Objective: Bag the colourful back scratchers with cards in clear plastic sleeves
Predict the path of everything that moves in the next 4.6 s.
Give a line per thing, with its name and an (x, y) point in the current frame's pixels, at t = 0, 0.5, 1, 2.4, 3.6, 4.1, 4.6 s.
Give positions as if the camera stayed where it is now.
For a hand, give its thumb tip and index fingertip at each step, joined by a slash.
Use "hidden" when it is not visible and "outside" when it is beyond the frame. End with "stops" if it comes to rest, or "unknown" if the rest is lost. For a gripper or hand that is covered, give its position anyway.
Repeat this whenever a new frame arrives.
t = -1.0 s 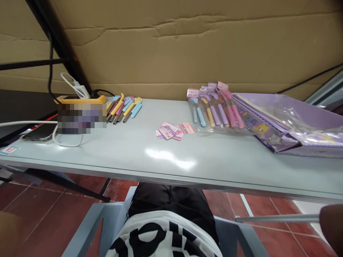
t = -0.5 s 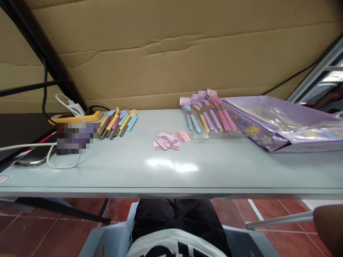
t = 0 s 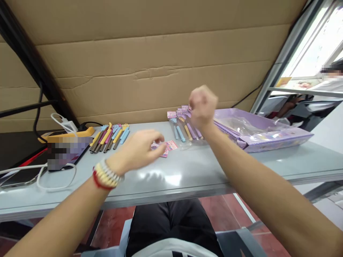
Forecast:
left hand: (163, 150)/(161, 152) (161, 140)/(161, 141) (157, 139)/(155, 145) (154, 141)/(156, 143) (160, 145)/(156, 147) (158, 145)/(156, 144) (159, 144)/(155, 144)
right hand: (197, 88)/(189, 101) (170, 133)/(174, 136) (168, 139)/(171, 142) (168, 138)/(170, 140) (168, 144)/(170, 146) stops

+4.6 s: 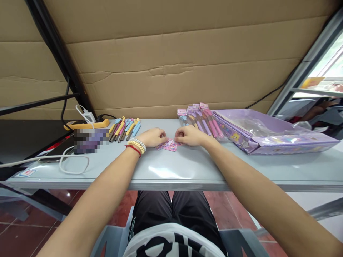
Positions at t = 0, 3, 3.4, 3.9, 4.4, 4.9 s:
blue-claw back scratcher with metal shaft: (125, 130) (138, 120) (187, 121) (199, 115) (191, 119) (189, 121)
light blue handle grip: (137, 129) (137, 129) (137, 129) (146, 131) (151, 132) (157, 130)
left hand: (168, 139)/(165, 139) (137, 126)/(136, 124) (167, 127)/(175, 125) (144, 129)/(143, 128) (150, 134)/(146, 132) (155, 131)/(156, 131)
right hand: (177, 140)/(178, 142) (178, 138)/(179, 141) (174, 122)/(174, 127) (190, 104)/(184, 113) (186, 107)/(179, 119) (181, 112)/(179, 121)

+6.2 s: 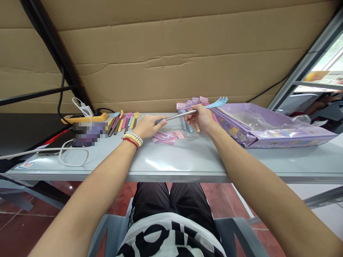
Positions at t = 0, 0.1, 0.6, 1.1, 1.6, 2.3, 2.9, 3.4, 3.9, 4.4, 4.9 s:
blue-claw back scratcher with metal shaft: (195, 111) (195, 111) (198, 110) (197, 112) (197, 113) (193, 115) (175, 111) (175, 117) (179, 115) (179, 116) (179, 120)
light blue handle grip: (158, 122) (157, 122) (159, 121) (160, 121) (161, 123) (168, 123) (152, 115) (154, 117) (162, 115) (160, 115) (163, 122)
left hand: (166, 121)/(167, 120) (166, 121)/(167, 119) (166, 120)/(166, 120) (166, 121)/(166, 121) (169, 122)/(169, 124) (174, 123)/(173, 127) (149, 119)/(146, 121) (143, 120)/(144, 121) (149, 118)/(149, 118) (149, 119)/(149, 120) (163, 126)/(155, 130)
right hand: (190, 104)/(191, 113) (191, 103)/(193, 114) (190, 102)/(194, 115) (190, 105)/(194, 116) (190, 110)/(192, 119) (180, 113)/(183, 123) (189, 110)/(190, 109) (182, 118)/(185, 119) (182, 114)/(184, 116) (181, 115)/(182, 116) (182, 120)/(185, 123)

